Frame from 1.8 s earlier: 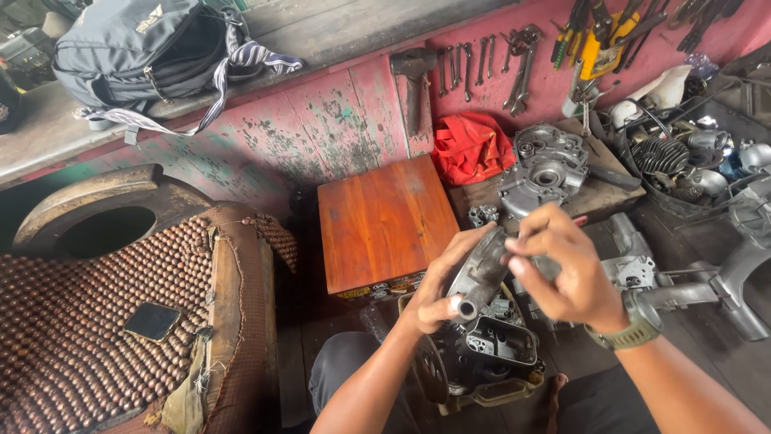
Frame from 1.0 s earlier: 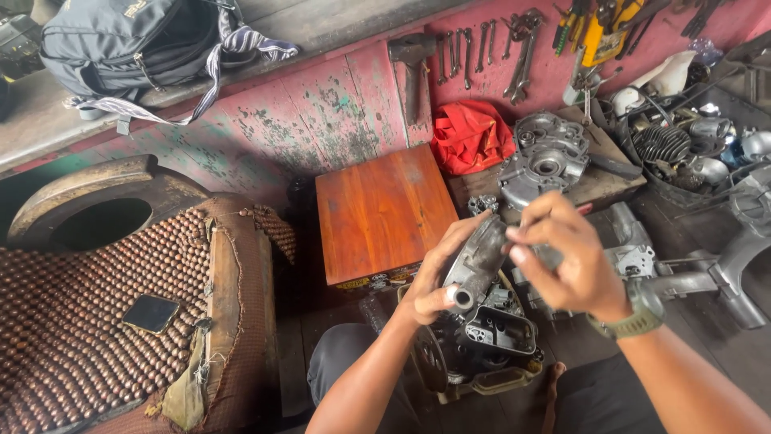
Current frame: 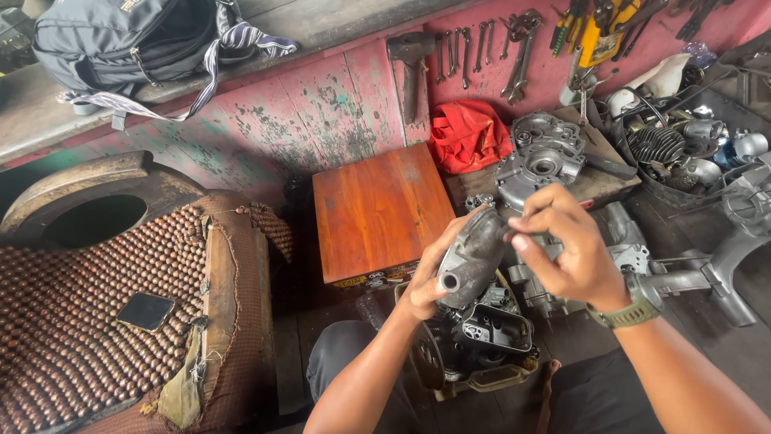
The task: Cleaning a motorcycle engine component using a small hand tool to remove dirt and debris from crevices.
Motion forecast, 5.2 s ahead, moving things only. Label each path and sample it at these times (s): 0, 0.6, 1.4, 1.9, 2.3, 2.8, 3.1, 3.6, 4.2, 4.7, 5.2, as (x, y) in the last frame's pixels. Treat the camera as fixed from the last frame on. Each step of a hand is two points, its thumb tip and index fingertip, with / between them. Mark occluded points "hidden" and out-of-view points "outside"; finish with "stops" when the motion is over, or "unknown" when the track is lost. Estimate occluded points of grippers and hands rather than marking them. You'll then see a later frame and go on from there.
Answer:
left hand: (452, 291)/(485, 210) (450, 290)/(483, 211) (452, 289)/(484, 212) (453, 284)/(483, 211) (448, 283)/(484, 211) (447, 277)/(486, 218) (448, 280)/(490, 224) (450, 276)/(491, 226) (448, 275)/(489, 223) stops

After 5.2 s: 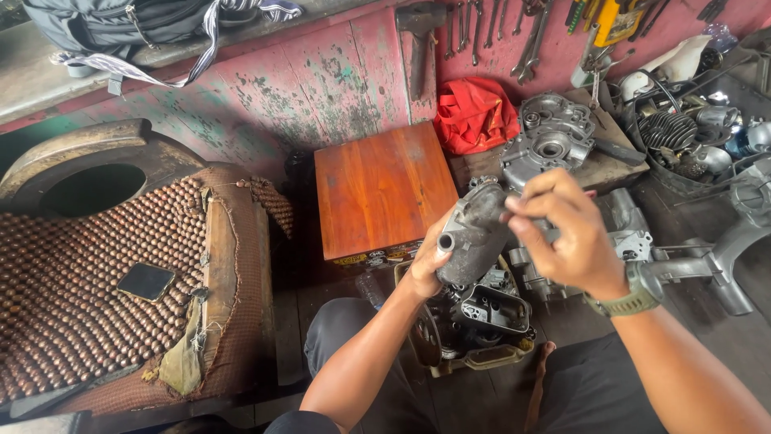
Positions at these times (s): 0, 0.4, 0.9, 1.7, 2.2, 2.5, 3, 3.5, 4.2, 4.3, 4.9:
round gray metal engine cover with spout: (475, 233) (472, 232) (474, 230) (461, 214) (457, 216) (456, 214) (454, 212) (456, 213) (461, 212) (459, 218) (475, 227)
small red-handled scraping tool: (549, 206) (546, 212) (554, 206) (553, 191) (543, 195) (545, 192) (533, 202) (528, 207) (550, 196) (541, 208) (565, 209)
left hand: (451, 249)/(492, 205) (450, 248)/(492, 199) (447, 249)/(492, 198) (435, 233)/(453, 198) (420, 224)/(447, 190) (415, 223)/(446, 193) (415, 221)/(447, 188) (418, 223)/(449, 190) (410, 211)/(458, 176) (412, 222)/(458, 192) (429, 220)/(472, 206)
right hand: (513, 217)/(504, 212) (504, 225)/(496, 219) (512, 216)/(509, 203) (512, 202)/(512, 197) (502, 207)/(503, 209) (505, 204)/(506, 207) (494, 218)/(494, 218) (486, 226)/(486, 221) (505, 210)/(507, 204) (495, 227)/(494, 223) (520, 217)/(515, 211)

